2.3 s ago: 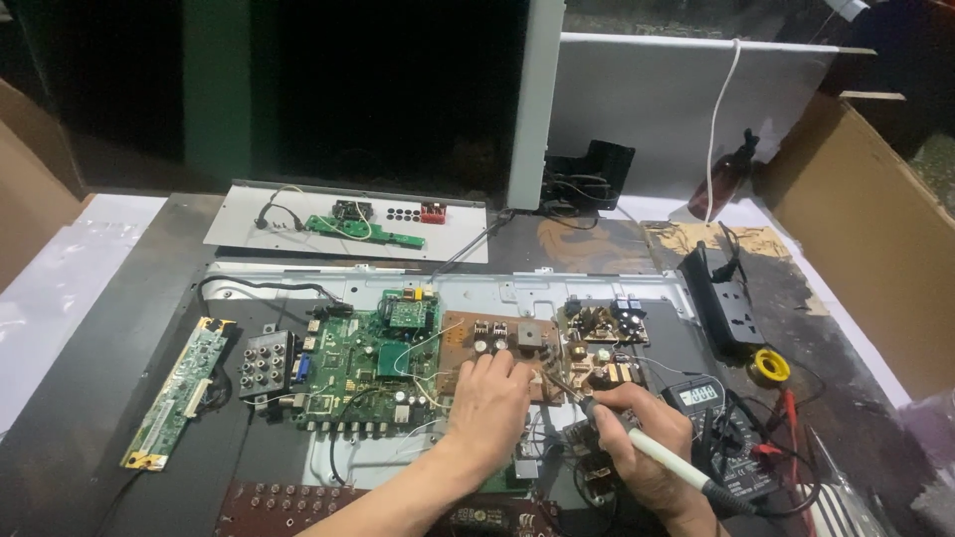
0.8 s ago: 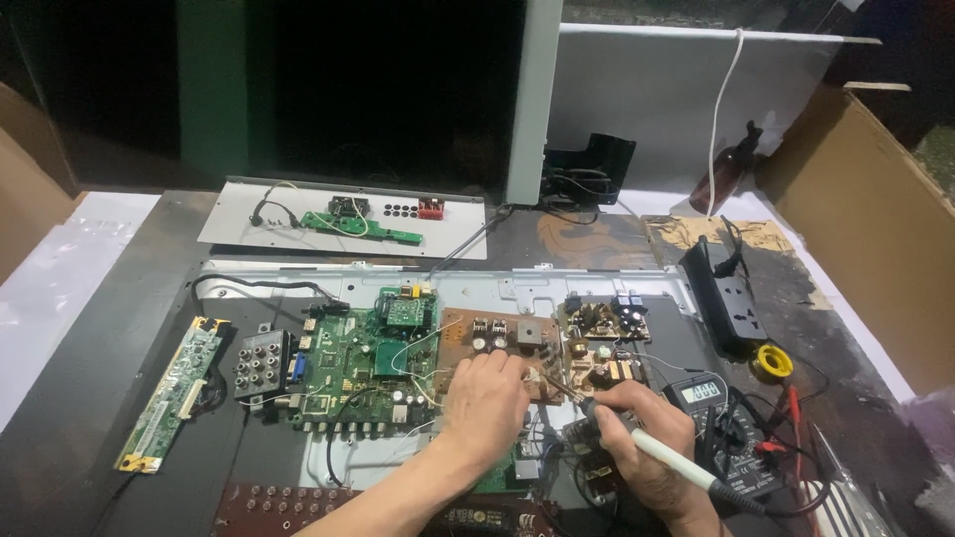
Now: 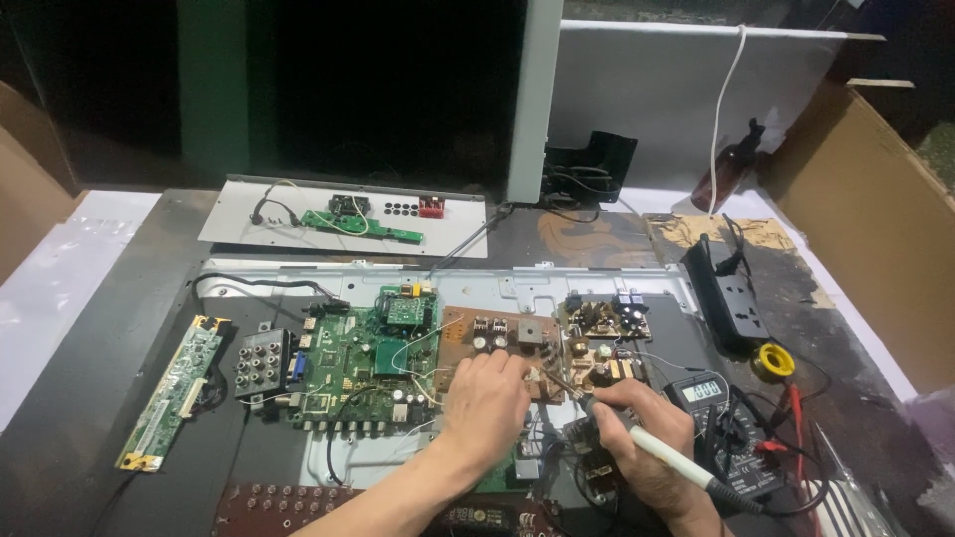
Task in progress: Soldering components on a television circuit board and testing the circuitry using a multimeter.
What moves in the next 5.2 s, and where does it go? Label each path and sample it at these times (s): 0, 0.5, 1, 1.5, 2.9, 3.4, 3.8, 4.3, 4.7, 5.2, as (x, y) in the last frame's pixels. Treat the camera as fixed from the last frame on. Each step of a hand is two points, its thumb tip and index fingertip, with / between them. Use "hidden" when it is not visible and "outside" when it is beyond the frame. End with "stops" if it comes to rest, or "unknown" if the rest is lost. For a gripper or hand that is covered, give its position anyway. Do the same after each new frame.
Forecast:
left hand: (518, 379)/(523, 381) (496, 359)/(500, 340) (494, 359)/(497, 347) (527, 375)/(490, 353) stops

